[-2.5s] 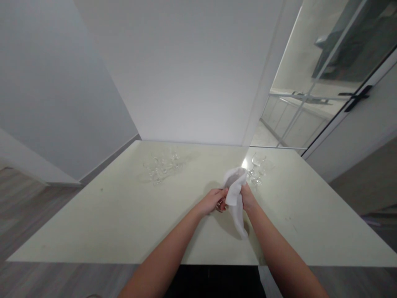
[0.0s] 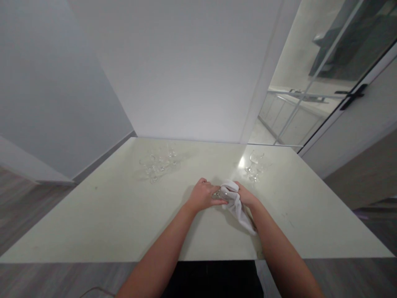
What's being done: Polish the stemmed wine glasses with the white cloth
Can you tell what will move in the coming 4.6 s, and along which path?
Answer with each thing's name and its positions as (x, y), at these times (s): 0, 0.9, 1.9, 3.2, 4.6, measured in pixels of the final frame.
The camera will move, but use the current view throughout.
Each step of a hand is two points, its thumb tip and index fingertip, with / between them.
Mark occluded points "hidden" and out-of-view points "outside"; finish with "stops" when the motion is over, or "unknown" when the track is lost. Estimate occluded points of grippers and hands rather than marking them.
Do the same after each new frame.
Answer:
white cloth: (236, 204) (230, 197) (229, 213) (221, 207) (229, 197)
stemmed wine glass: (223, 194) (221, 182) (221, 184) (214, 181) (219, 184)
left hand: (226, 202)/(219, 191) (220, 183)/(217, 180) (220, 183)/(221, 179) (205, 171)/(210, 169) (228, 197)/(221, 174)
right hand: (225, 194)/(226, 194) (225, 180)/(221, 179) (215, 193)/(212, 190) (215, 190)/(212, 190) (223, 181)/(221, 177)

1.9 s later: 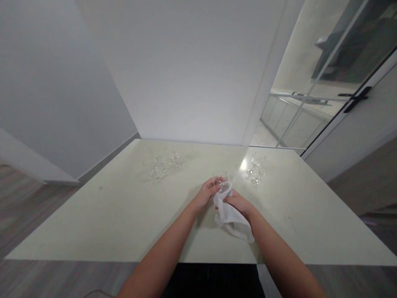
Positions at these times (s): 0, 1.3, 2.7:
white cloth: (231, 215) (223, 209) (230, 199)
stemmed wine glass: (223, 186) (216, 183) (221, 186)
left hand: (221, 185)/(223, 181) (207, 173)/(212, 171) (230, 199)/(223, 176)
right hand: (217, 196)/(214, 192) (217, 192)/(214, 192) (225, 183)/(223, 179)

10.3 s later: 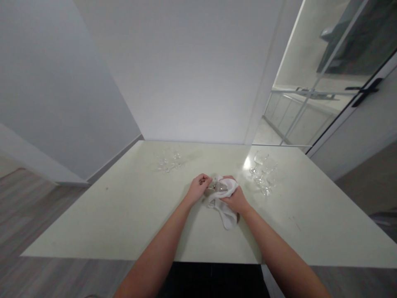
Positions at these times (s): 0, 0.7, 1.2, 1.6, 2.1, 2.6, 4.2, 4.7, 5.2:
right hand: (218, 195)/(221, 182) (221, 192)/(222, 182) (235, 178)/(225, 182) (226, 184)/(224, 182) (224, 188)/(224, 193) (223, 192)/(223, 190) (224, 187)/(223, 186) (225, 190)/(223, 185) unknown

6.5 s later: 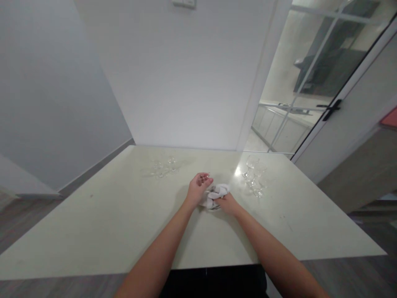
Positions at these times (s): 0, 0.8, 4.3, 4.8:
white cloth: (214, 197) (216, 208) hidden hidden
stemmed wine glass: (158, 167) (158, 167) (150, 170) (221, 188)
left hand: (212, 179)/(208, 176) (223, 200)/(217, 178) (157, 165)/(148, 166) (221, 195)/(221, 182)
right hand: (212, 197)/(211, 196) (219, 188)/(217, 184) unknown

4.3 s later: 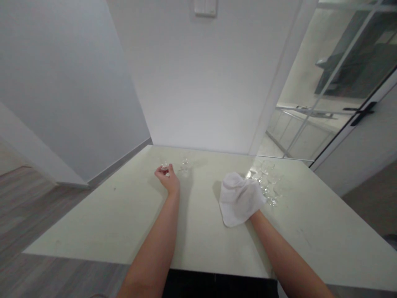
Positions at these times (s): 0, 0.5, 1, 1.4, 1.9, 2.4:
stemmed wine glass: (165, 169) (233, 192) stops
left hand: (171, 165)/(163, 165) (232, 199)/(232, 186) (228, 195)/(228, 186) (220, 182)/(220, 185) (224, 183)/(219, 186) (226, 187)/(222, 187)

